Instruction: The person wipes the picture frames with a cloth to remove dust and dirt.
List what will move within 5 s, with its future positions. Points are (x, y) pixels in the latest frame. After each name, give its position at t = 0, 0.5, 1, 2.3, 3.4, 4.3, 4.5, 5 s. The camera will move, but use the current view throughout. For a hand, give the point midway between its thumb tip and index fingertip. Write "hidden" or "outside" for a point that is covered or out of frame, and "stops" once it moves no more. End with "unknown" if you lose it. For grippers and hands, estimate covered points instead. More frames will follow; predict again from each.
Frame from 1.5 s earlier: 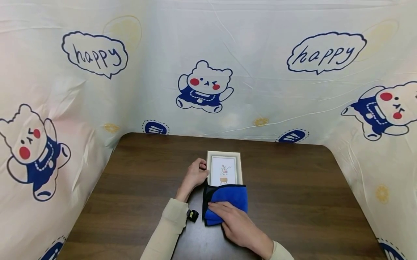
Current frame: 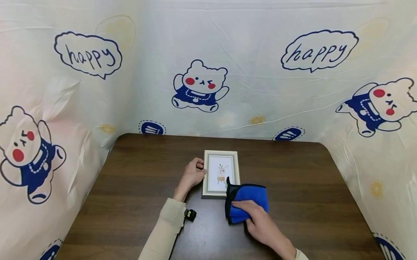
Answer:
blue cloth with black trim: (247, 202) (255, 198) (261, 180) (223, 134) (225, 158) (234, 159) (239, 159) (239, 156)
right hand: (234, 212) (247, 204) (256, 174) (219, 136) (214, 169) (224, 168) (227, 168) (229, 163)

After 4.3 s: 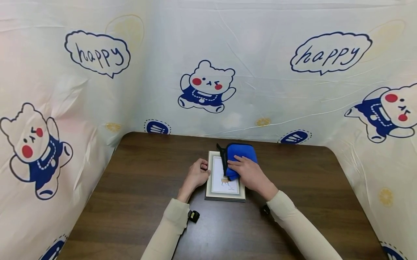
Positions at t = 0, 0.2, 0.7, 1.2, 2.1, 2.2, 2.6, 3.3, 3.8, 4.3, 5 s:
blue cloth with black trim: (239, 160) (244, 160) (244, 158) (233, 150) (228, 157) (226, 160) (227, 164) (230, 168) (232, 169) (234, 169) (240, 170)
right hand: (228, 170) (232, 170) (234, 165) (229, 150) (211, 161) (210, 165) (211, 172) (213, 178) (215, 178) (218, 178) (225, 180)

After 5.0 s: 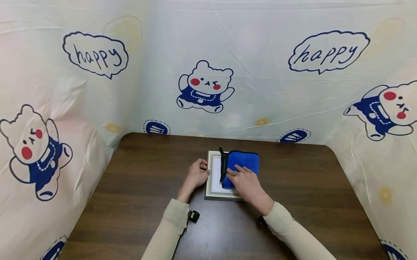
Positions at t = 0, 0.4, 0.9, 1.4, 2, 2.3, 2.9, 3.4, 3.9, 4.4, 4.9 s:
blue cloth with black trim: (240, 169) (245, 169) (247, 169) (245, 167) (235, 167) (231, 172) (230, 172) (235, 173) (241, 172) (247, 170) (235, 174)
right hand: (225, 179) (229, 178) (233, 177) (234, 173) (221, 173) (217, 178) (214, 184) (221, 186) (230, 185) (238, 176) (234, 170)

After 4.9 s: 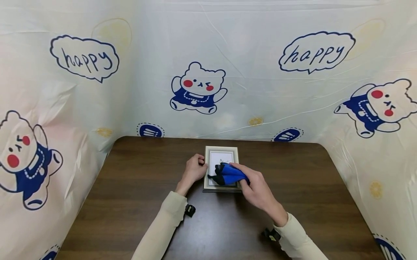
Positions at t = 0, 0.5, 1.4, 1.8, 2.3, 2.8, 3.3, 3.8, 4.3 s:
blue cloth with black trim: (229, 175) (226, 184) (221, 213) (221, 215) (221, 215) (221, 215) (223, 217) (221, 219) (222, 213)
left hand: (199, 162) (200, 163) (201, 163) (200, 163) (198, 169) (198, 181) (205, 202) (209, 211) (213, 199)
right hand: (229, 171) (221, 183) (206, 232) (206, 238) (220, 185) (229, 164) (231, 164) stops

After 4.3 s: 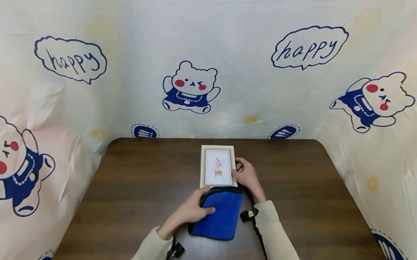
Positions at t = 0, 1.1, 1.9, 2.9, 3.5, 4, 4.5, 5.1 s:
blue cloth with black trim: (217, 213) (178, 145) (202, 143) (202, 151) (200, 158) (198, 166) (197, 174) (198, 183)
left hand: (208, 200) (171, 143) (193, 149) (193, 156) (192, 163) (190, 170) (190, 178) (188, 189)

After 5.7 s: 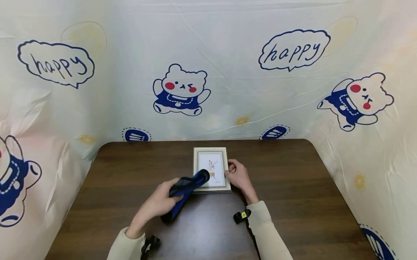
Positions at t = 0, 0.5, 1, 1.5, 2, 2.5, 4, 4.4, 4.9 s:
blue cloth with black trim: (184, 194) (174, 154) (181, 144) (188, 153) (187, 154) (187, 160) (185, 179) (185, 184) (188, 190)
left hand: (179, 190) (165, 155) (171, 149) (182, 154) (182, 158) (182, 165) (179, 186) (178, 192) (177, 199)

